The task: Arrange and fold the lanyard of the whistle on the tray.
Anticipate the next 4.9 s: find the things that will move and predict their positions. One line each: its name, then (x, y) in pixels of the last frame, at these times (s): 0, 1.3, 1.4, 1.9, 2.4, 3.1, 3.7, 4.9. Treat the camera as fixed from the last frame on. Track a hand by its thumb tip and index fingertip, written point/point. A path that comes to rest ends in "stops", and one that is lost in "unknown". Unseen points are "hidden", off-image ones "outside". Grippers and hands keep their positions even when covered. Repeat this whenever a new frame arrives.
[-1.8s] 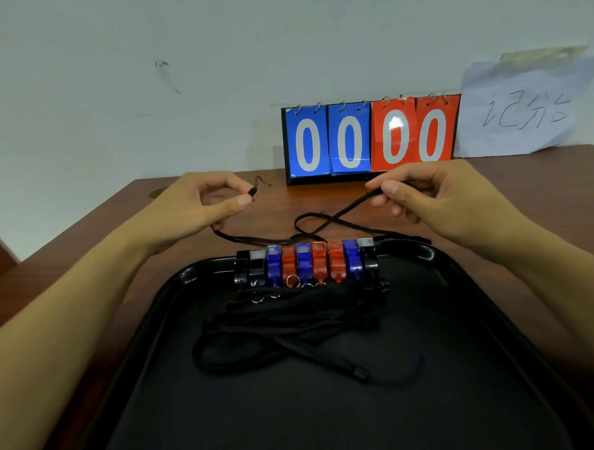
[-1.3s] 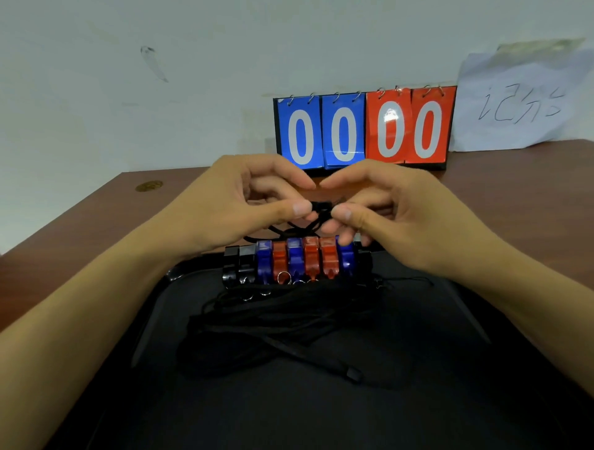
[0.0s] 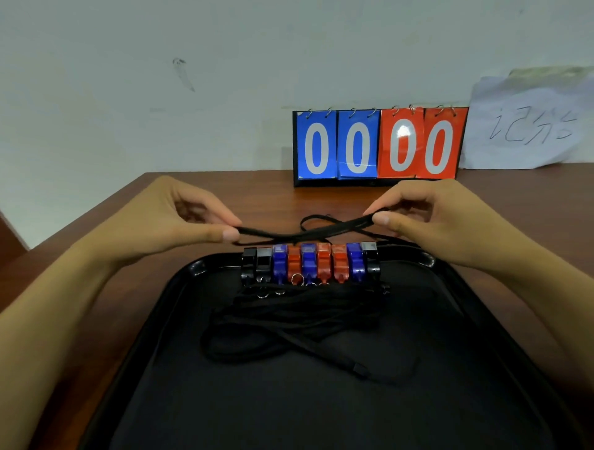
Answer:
black whistle lanyard: (311, 231) (357, 216) (367, 205) (351, 207) (335, 198) (295, 210) (292, 220) (311, 205)
left hand: (234, 236)/(240, 222) (259, 219)/(274, 217) (266, 209)/(282, 195) (356, 229)/(345, 232) (308, 166)/(317, 192) (217, 192)/(218, 218) (209, 189)/(215, 209) (279, 211)/(285, 213)
right hand: (377, 218)/(365, 213) (399, 219)/(404, 219) (394, 199)/(393, 198) (372, 203)/(362, 176) (364, 205)/(345, 193) (380, 201)/(366, 198) (387, 198)/(386, 201) (367, 199)/(357, 189)

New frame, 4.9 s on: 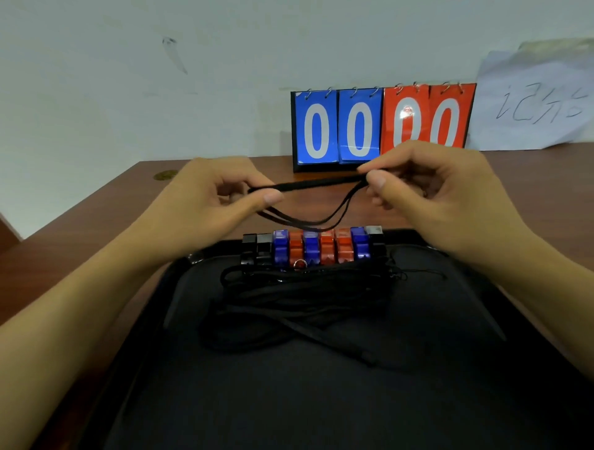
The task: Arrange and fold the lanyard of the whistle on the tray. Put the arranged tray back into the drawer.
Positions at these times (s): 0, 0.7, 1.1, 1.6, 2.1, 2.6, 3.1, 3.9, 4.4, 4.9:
black whistle lanyard: (314, 186) (309, 212) (309, 285) hidden hidden hidden hidden hidden hidden hidden
black plastic tray: (320, 343) (320, 343) (320, 343) (325, 343) outside hidden outside outside outside outside
wooden desk drawer: hidden (286, 444) (286, 444) (286, 444) (286, 444) (286, 444) (286, 444) (286, 444) hidden outside
left hand: (279, 193)/(285, 196) (228, 219)/(228, 212) (218, 292)/(232, 262) (176, 411)/(145, 289) outside unknown
right hand: (374, 177)/(362, 167) (392, 212)/(392, 204) (403, 299)/(377, 255) (514, 353)/(529, 274) outside unknown

